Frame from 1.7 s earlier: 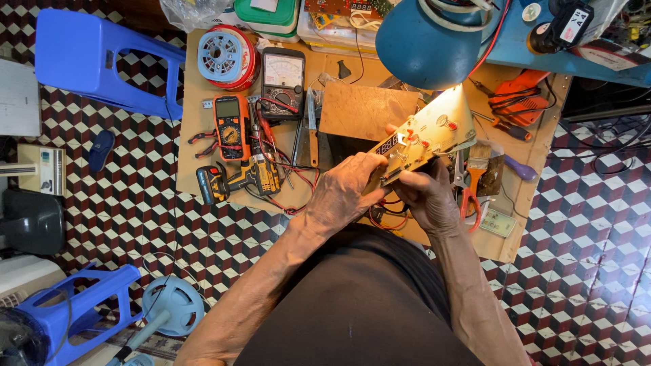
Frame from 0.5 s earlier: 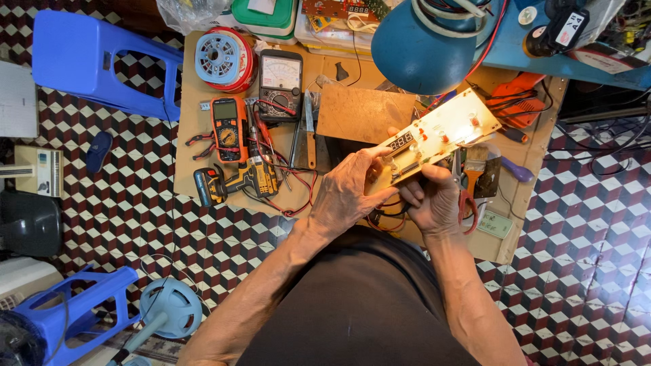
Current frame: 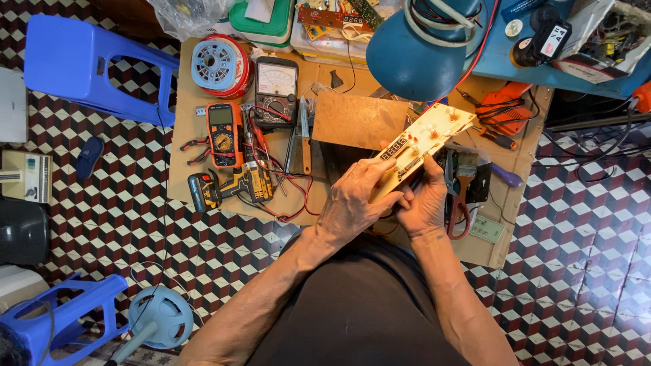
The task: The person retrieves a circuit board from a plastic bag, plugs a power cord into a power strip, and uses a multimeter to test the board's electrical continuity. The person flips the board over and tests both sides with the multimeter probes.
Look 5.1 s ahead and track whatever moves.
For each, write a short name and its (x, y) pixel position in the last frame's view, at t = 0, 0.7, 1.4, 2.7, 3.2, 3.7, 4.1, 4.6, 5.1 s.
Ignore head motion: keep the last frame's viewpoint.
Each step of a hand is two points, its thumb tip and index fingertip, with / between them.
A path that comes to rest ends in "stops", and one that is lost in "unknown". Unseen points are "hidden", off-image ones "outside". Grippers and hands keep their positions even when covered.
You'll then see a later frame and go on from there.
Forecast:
green and cream circuit board: (419, 145) (414, 152) (409, 151) (386, 136) stops
left hand: (400, 196)/(391, 159) (395, 191)/(388, 169) (395, 190)/(387, 168) (336, 148)/(335, 137) (337, 149)/(332, 131) (338, 149)/(333, 131) (339, 133)/(332, 116) (357, 136)/(357, 134) (353, 137)/(356, 131)
right hand: (430, 155)/(409, 143) (445, 147)/(409, 122) (434, 146)/(400, 127) (405, 149)/(412, 157) (403, 149)/(410, 155) (403, 148)/(410, 156) (399, 150)/(408, 155) stops

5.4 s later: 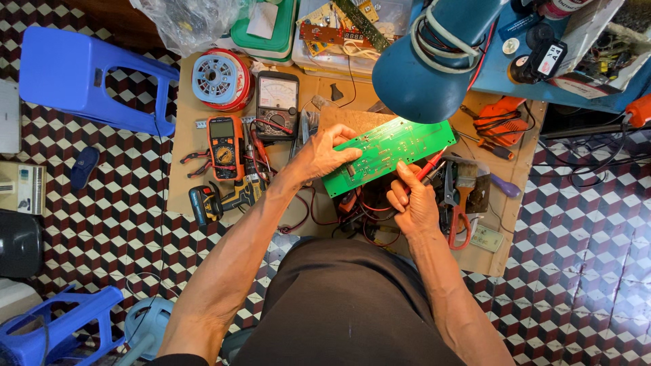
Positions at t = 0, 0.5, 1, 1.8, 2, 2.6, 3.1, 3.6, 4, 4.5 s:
green and cream circuit board: (387, 151) (383, 153) (373, 157) (347, 138) (345, 136) (344, 134) (346, 128) stops
red and black multimeter probes: (426, 173) (425, 172) (414, 173) (410, 161) (390, 151) (384, 143) (406, 143) (416, 142) stops
left hand: (357, 153)/(357, 141) (344, 137)/(347, 146) (366, 126)/(369, 129) (368, 125)/(371, 110) (367, 122)/(368, 110) (366, 122)/(371, 106) (367, 123)/(380, 104) (367, 124)/(376, 99) (367, 153)/(365, 148) (385, 190)/(383, 167)
right hand: (402, 165)/(407, 169) (402, 164)/(408, 170) (389, 170)/(397, 176) (399, 170)/(393, 173) (384, 155)/(379, 156) (378, 145)/(373, 151) (402, 144)/(396, 149) (402, 135)/(403, 139) stops

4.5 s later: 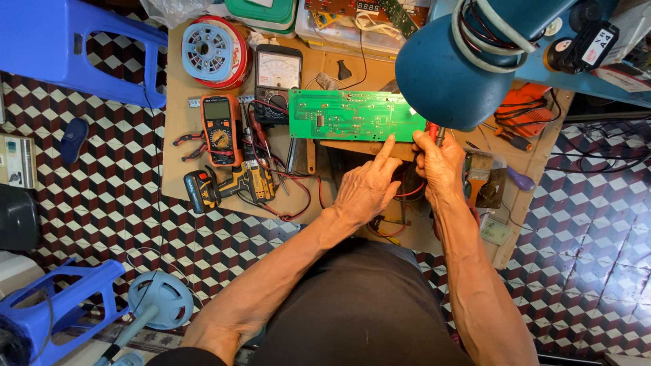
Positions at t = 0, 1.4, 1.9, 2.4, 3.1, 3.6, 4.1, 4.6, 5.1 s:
green and cream circuit board: (358, 116) (362, 115) (370, 126) (374, 129) (377, 131) stops
red and black multimeter probes: (435, 135) (439, 133) (451, 146) (450, 147) (460, 149) (460, 150) stops
left hand: (396, 188)/(396, 164) (309, 122)/(309, 116) (319, 135)/(318, 123) (322, 144)/(324, 130) (323, 141)/(320, 136) (324, 141)/(321, 136) (327, 142)/(319, 138) (328, 143)/(319, 133) (329, 142)/(322, 131)
right hand: (417, 132)/(421, 137) (421, 134)/(423, 137) (433, 146)/(434, 147) (434, 149)/(435, 147) (441, 149)/(441, 149) (442, 149)/(440, 150) (444, 151)/(442, 153) (452, 147)/(445, 153) (453, 147)/(445, 154)

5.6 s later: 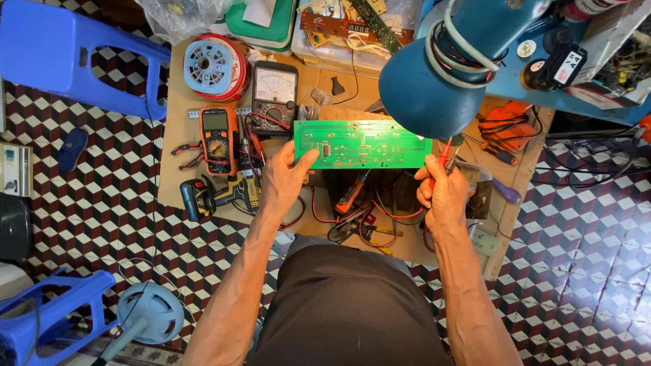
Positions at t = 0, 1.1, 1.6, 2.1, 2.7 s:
green and cream circuit board: (363, 144) (362, 145) (363, 160) (363, 163) (367, 166)
left hand: (315, 152)/(312, 142) (306, 152)/(303, 132) (303, 153)/(293, 146) (301, 162)/(295, 154) (304, 171)/(308, 139)
right hand: (432, 158)/(428, 169) (434, 156)/(429, 166) (433, 158)/(425, 154) (432, 162)/(428, 152) (438, 163)/(436, 151)

